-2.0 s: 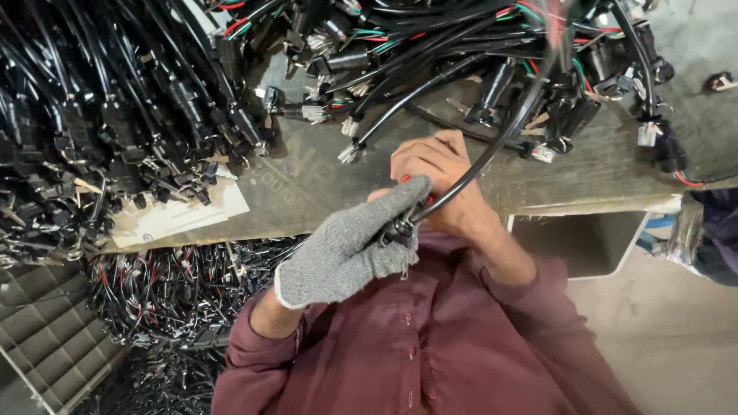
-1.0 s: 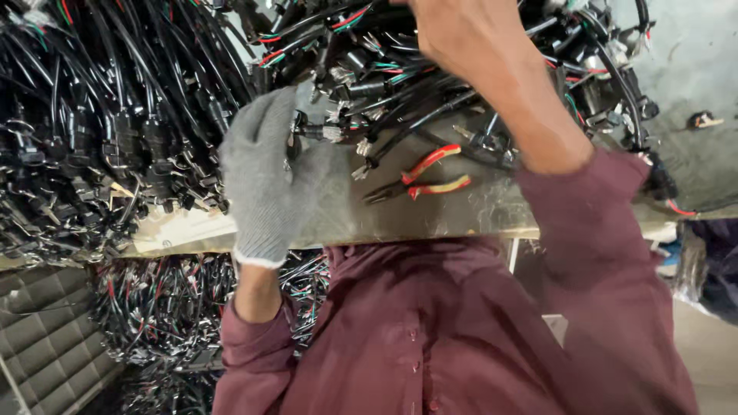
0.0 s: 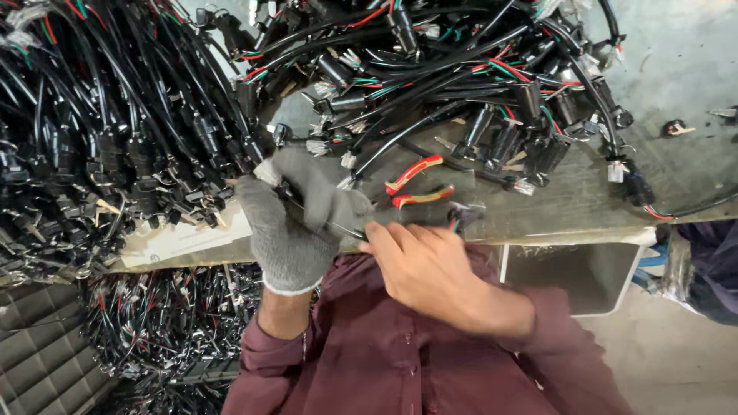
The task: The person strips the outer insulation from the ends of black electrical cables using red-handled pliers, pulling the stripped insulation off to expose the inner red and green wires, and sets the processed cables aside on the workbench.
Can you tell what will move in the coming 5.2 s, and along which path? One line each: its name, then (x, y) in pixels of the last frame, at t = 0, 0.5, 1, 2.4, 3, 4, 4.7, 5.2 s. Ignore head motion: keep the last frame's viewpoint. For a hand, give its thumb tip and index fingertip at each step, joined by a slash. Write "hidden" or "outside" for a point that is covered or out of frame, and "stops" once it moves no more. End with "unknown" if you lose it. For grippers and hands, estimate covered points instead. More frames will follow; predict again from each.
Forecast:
red-handled pliers: (409, 189) (409, 189) (409, 189) (409, 189) (409, 189) (409, 189) (410, 170) (398, 206)
black cable with key switch: (360, 234) (489, 273) (335, 140) (289, 183) (293, 181) (350, 176) (399, 161) (421, 155)
left hand: (312, 210)/(341, 201) (475, 304)/(486, 268) (352, 183)/(373, 154) (374, 216)/(356, 182) (370, 209)/(363, 185) (385, 219)/(390, 209) (369, 236)/(374, 206) (380, 239)/(358, 170)
right hand: (372, 246)/(380, 230) (622, 222)/(547, 282) (379, 198)/(380, 146) (393, 215)/(388, 192) (390, 213)/(389, 187) (388, 223)/(372, 200) (427, 209)/(417, 178) (379, 206)/(403, 190)

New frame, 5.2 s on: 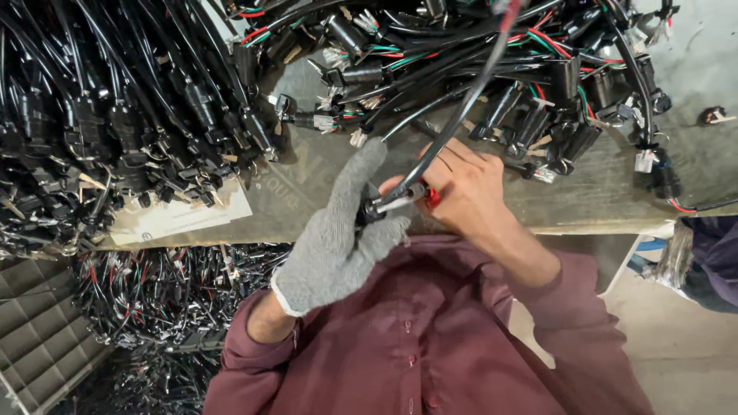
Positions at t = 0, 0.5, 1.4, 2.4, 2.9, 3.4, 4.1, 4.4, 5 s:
red-handled pliers: (421, 195) (423, 200) (423, 210) (430, 153) stops
black cable with key switch: (444, 136) (417, 140) (443, 136) (124, 94) hidden hidden hidden hidden hidden
black cable with key switch: hidden hidden hidden hidden (406, 97) (347, 181) (452, 238) (511, 287) (313, 153)
left hand: (394, 228)/(372, 151) (402, 221)/(377, 167) (397, 225)/(378, 170) (236, 124)/(124, 81) (385, 210)/(364, 144) (367, 203)/(374, 178) (447, 281)/(453, 219) (501, 310)/(481, 255) (377, 173)/(380, 151)
right hand: (389, 188)/(417, 173) (418, 212)/(422, 183) (415, 217)/(428, 195) unknown

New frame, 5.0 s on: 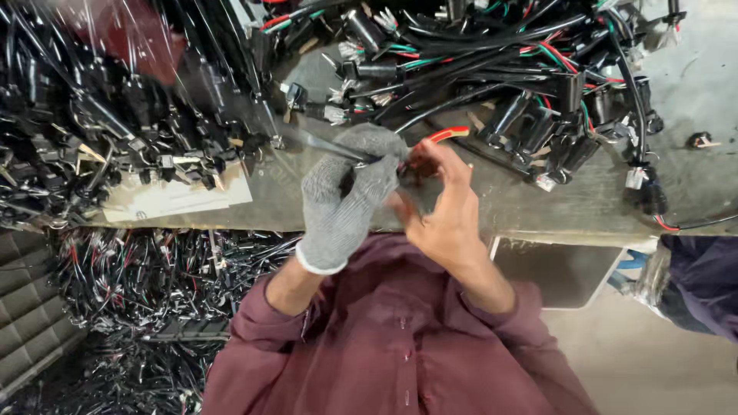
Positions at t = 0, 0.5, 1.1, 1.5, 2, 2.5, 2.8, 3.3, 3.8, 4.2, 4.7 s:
red-handled pliers: (436, 143) (436, 143) (436, 143) (436, 143) (436, 143) (436, 143) (436, 143) (457, 154) (426, 195) (422, 190) (432, 198)
black cable with key switch: (323, 143) (297, 187) (299, 157) (363, 120) (325, 152) (321, 185) (372, 97) (405, 106) (468, 133) (422, 122) (446, 127)
left hand: (384, 167)/(388, 147) (390, 203)/(367, 151) (400, 199)/(382, 153) (390, 197)/(375, 135) (421, 232)/(428, 183) (408, 235)/(403, 230) (396, 189)/(403, 153) (378, 193)/(388, 174) (400, 235)/(404, 179) (398, 221)/(381, 158) (373, 218)/(382, 166)
right hand: (387, 204)/(428, 146) (423, 199)/(419, 171) (414, 198)/(415, 171) (423, 190)/(416, 162) (410, 204)/(397, 194) (397, 234)/(371, 215) (409, 183)/(422, 151) (447, 178)/(449, 154) (391, 189)/(420, 177) (410, 200)/(418, 173) (416, 211)/(435, 188)

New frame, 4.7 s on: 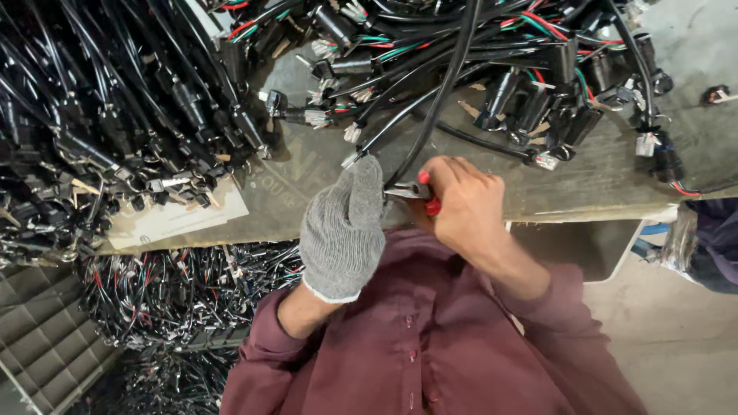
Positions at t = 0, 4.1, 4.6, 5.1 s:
red-handled pliers: (423, 193) (420, 162) stops
left hand: (368, 217)/(369, 165) (251, 112)/(219, 79) (250, 117)/(219, 77) (320, 144)/(284, 105)

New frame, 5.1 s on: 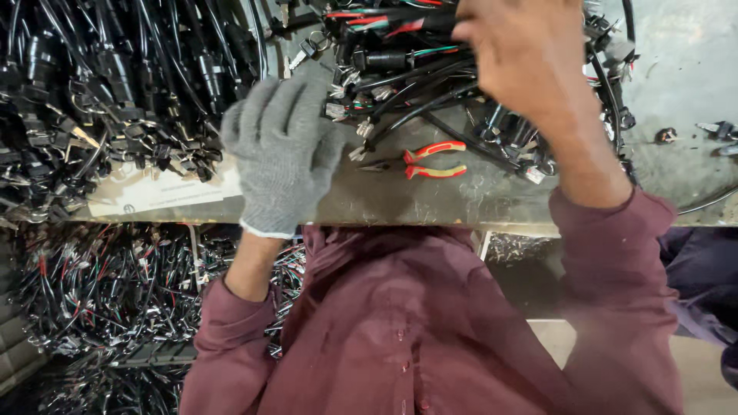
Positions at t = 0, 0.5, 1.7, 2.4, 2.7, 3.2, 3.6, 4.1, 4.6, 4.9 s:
red-handled pliers: (417, 161) (417, 161) (417, 161) (417, 161) (417, 161) (417, 161) (408, 167) (447, 193) (450, 180) (455, 189)
black cable with key switch: (455, 21) (461, 142) (364, 169) (377, 123) (332, 194) (332, 240) (262, 157) (328, 143) (330, 146) (346, 150)
left hand: (337, 130)/(315, 84) (417, 168)/(390, 120) (389, 235)/(390, 212) (365, 173)/(373, 159) (389, 198)/(379, 173) (406, 216)/(384, 173) (320, 184)/(337, 177) (358, 204)/(385, 169) (363, 203)/(388, 166) (379, 200)/(401, 175)
right hand: (476, 41)/(479, 34) (492, 132)/(484, 131) (419, 251)/(424, 244) (412, 179)/(406, 134) (419, 196)/(410, 170) (416, 202)/(407, 172) (396, 191)/(417, 150) (433, 181)/(458, 172) (436, 155)/(465, 146) (433, 165)/(483, 174)

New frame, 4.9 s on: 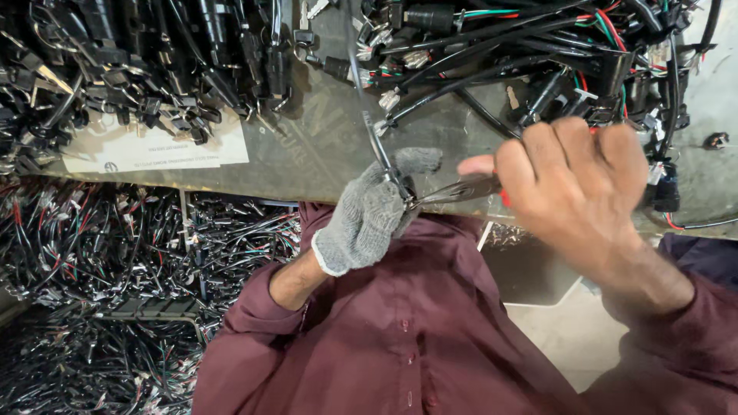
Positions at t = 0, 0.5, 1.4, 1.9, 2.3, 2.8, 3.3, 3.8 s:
red-handled pliers: (494, 184) (488, 182) (483, 123) stops
black cable with key switch: (369, 124) (374, 124) (307, 126) (293, 199) (301, 197) (361, 110) (324, 137) (406, 87)
left hand: (403, 187)/(426, 158) (382, 167)/(402, 169) (367, 186)/(374, 156) (399, 206)/(390, 188) (416, 207)/(400, 167) (410, 195)/(397, 147) (424, 219)/(434, 185) (420, 185)/(429, 162)
right hand: (469, 153)/(529, 171) (462, 155)/(524, 170) (414, 182)/(450, 111) (411, 196)/(424, 168) (426, 200)/(429, 168) (425, 186)/(420, 167) (410, 200)/(402, 189) (418, 183)/(412, 159)

